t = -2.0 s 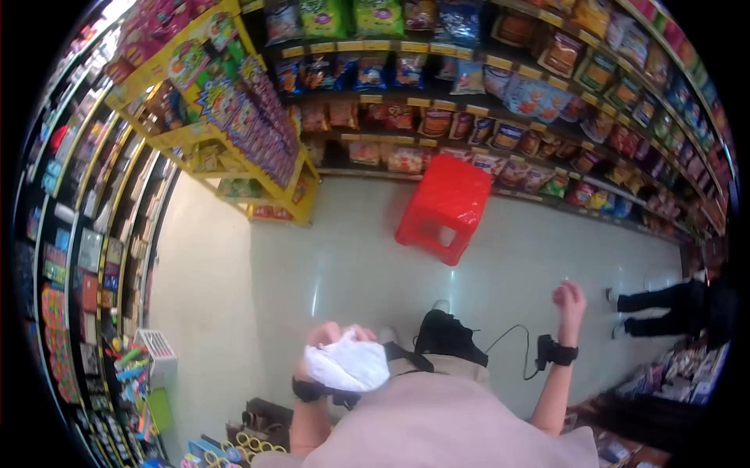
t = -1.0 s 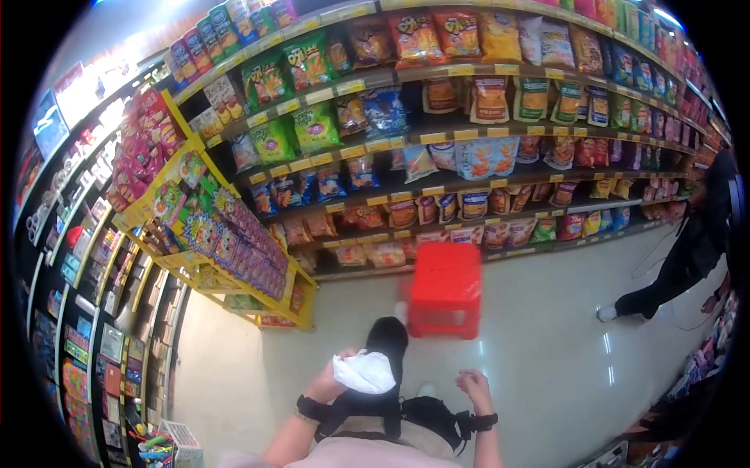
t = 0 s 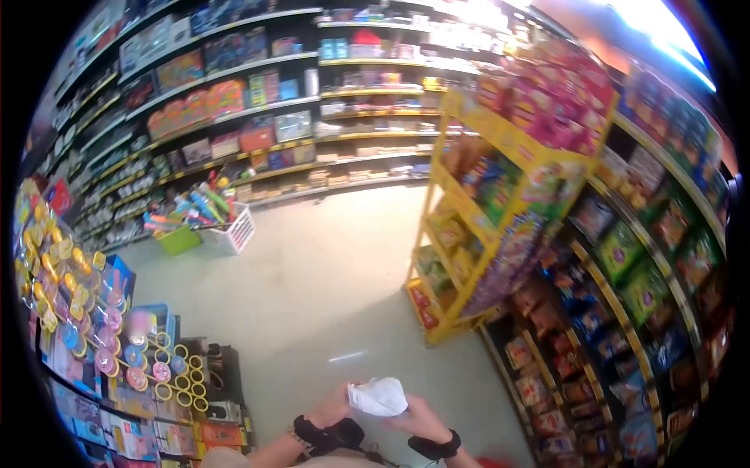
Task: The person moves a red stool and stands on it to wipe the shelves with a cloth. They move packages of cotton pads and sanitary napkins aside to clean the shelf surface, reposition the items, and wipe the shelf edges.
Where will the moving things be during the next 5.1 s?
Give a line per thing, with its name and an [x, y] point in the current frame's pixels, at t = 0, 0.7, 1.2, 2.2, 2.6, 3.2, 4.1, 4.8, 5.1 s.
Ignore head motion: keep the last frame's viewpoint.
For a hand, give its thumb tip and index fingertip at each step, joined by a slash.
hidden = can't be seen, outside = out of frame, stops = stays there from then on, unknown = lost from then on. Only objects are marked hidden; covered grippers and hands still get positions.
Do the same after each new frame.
white cleaning cloth: [379, 397] [301, 257] [232, 213] [139, 210] [100, 230] [64, 265] hidden hidden hidden
left hand: [366, 400]/[368, 385] [295, 263]/[295, 251] [231, 214]/[224, 209] [138, 211]/[136, 212] [103, 228]/[98, 233] [67, 263]/[64, 269] unknown
right hand: [382, 419]/[384, 389] [299, 267]/[299, 252] [240, 212]/[233, 211] [142, 210]/[140, 210] [101, 226]/[98, 229] [63, 262]/[61, 265] unknown

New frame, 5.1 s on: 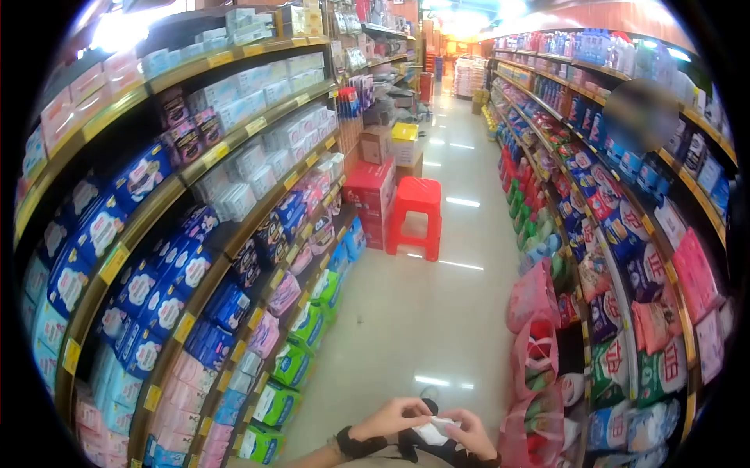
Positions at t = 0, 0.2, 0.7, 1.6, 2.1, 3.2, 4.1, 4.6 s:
white cleaning cloth: [435, 429] [469, 354] [465, 242] [478, 165] [481, 177] [445, 198] [434, 143] [404, 71]
red plastic stool: [416, 215] [416, 215] [416, 215] [416, 215] [417, 204] [385, 231] [371, 230] [371, 230]
left hand: [428, 416]/[430, 412] [458, 342]/[457, 338] [456, 235]/[455, 233] [435, 209]/[426, 210] [412, 203]/[413, 213] [378, 255]/[371, 268] [427, 321]/[416, 336] [304, 313]/[292, 321]
right hand: [445, 425]/[443, 413] [475, 345]/[469, 338] [465, 238]/[458, 235] [477, 161]/[476, 164] [479, 175]/[479, 177] [441, 194]/[440, 196] [432, 137]/[430, 138] [407, 65]/[405, 63]

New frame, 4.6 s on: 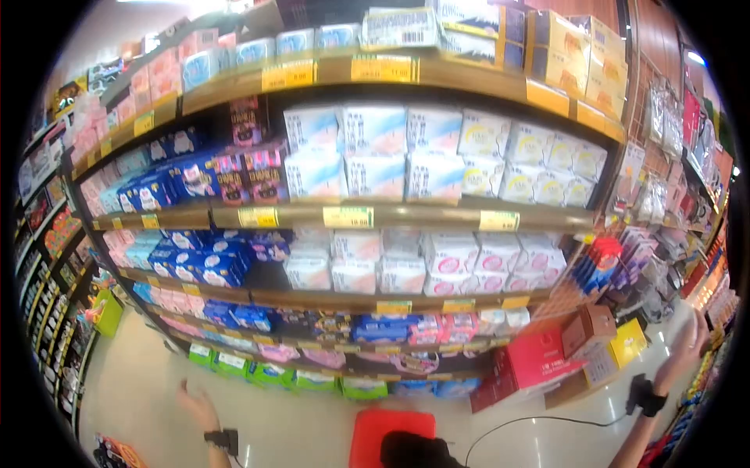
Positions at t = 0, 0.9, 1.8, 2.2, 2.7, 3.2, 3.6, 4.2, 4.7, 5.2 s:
white cleaning cloth: [681, 325] [571, 40] [450, 28] [445, 28] outside [438, 2] [409, 37] [430, 44] [464, 21] outside
white Pure Cotton pad pack with blue mountain print: [401, 29] [401, 29] [398, 27] [389, 11] outside outside [363, 7] [362, 9] [366, 11] [397, 13]
left hand: [201, 392]/[186, 383] [319, 212]/[327, 209] [332, 164]/[318, 132] [368, 4]/outside outside outside [353, 4]/[337, 0] [354, 12]/[335, 14] [356, 15]/[340, 15] [380, 16]/[368, 4]
right hand: [692, 321]/[694, 310] [569, 30]/[566, 23] [441, 46]/[417, 9] [437, 39]/[427, 13] outside outside [398, 26]/[401, 14] [410, 36]/[408, 25] [404, 24]/[401, 21] outside

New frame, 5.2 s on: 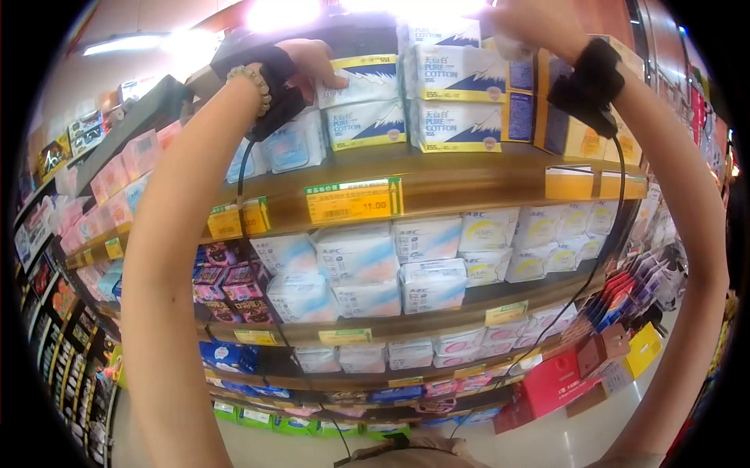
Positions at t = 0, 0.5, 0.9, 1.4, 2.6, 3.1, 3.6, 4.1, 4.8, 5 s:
white cleaning cloth: [510, 44] [540, 122] [528, 142] [516, 139] [489, 141] [355, 152] [380, 140] [357, 143] [242, 173] [233, 176]
white Pure Cotton pad pack with blue mountain print: [361, 80] [336, 80] stops
left hand: [340, 82]/[323, 60] [460, 74]/[450, 15] [459, 113]/[473, 47] [446, 117]/[479, 42] [430, 107]/[465, 45] [434, 98]/[467, 45] [300, 123]/[319, 66] [287, 138]/[282, 110] [272, 143]/[270, 119] [270, 149]/[269, 122]
right hand: [495, 24]/[490, 13] [541, 108]/[538, 102] [539, 144]/[521, 135] [515, 148]/[514, 132] [483, 146]/[480, 141] [356, 154]/[361, 139] [363, 135]/[369, 123] [362, 151]/[353, 132] [258, 172]/[251, 171] [240, 179]/[232, 171]

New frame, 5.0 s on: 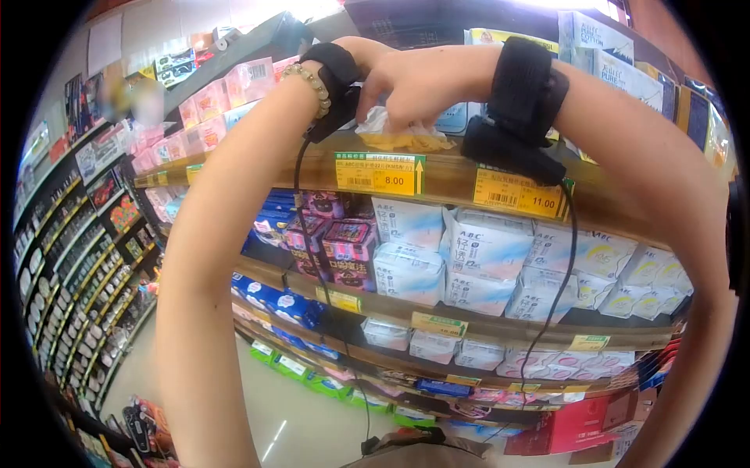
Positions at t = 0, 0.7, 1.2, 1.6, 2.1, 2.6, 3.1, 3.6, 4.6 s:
white cleaning cloth: [381, 123] [427, 138] [341, 133] [299, 131] [330, 130] [423, 132] [370, 130] hidden hidden
light blue ABC pad pack: [454, 117] [454, 117] [454, 117] [454, 117] [454, 117] [454, 117] [454, 117] [467, 108] [456, 105]
left hand: [426, 105]/[416, 77] [441, 129]/[431, 127] [358, 134]/[360, 127] [311, 129]/[316, 121] [334, 126]/[340, 119] [433, 128]/[439, 121] [389, 126]/[387, 120] [466, 118]/[460, 72] [451, 114]/[451, 71]
right hand: [393, 128]/[377, 117] [554, 243]/[564, 150] [558, 223]/[561, 150] [566, 214]/[560, 149] [563, 213]/[558, 148] [564, 215]/[560, 149] [565, 216]/[561, 149] [567, 215]/[562, 150] [567, 234]/[578, 154]

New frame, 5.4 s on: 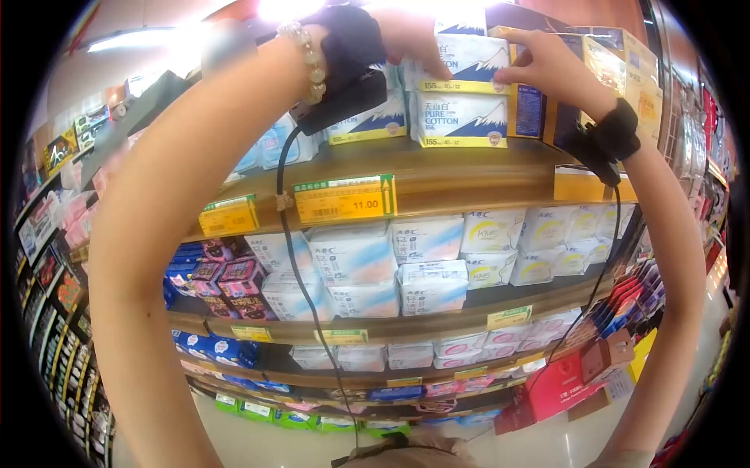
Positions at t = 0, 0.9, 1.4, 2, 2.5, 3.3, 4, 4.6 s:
left hand: [445, 73]/[419, 43] [409, 86]/[373, 40] [415, 85]/[370, 65] [406, 78]/[363, 36] [420, 43]/outside [616, 88]/[603, 82] unknown
right hand: [494, 73]/[501, 30] [577, 31]/[590, 7] [564, 53]/[580, 32] [585, 34]/[617, 21] [568, 63]/[605, 45] [570, 67]/[601, 42] unknown

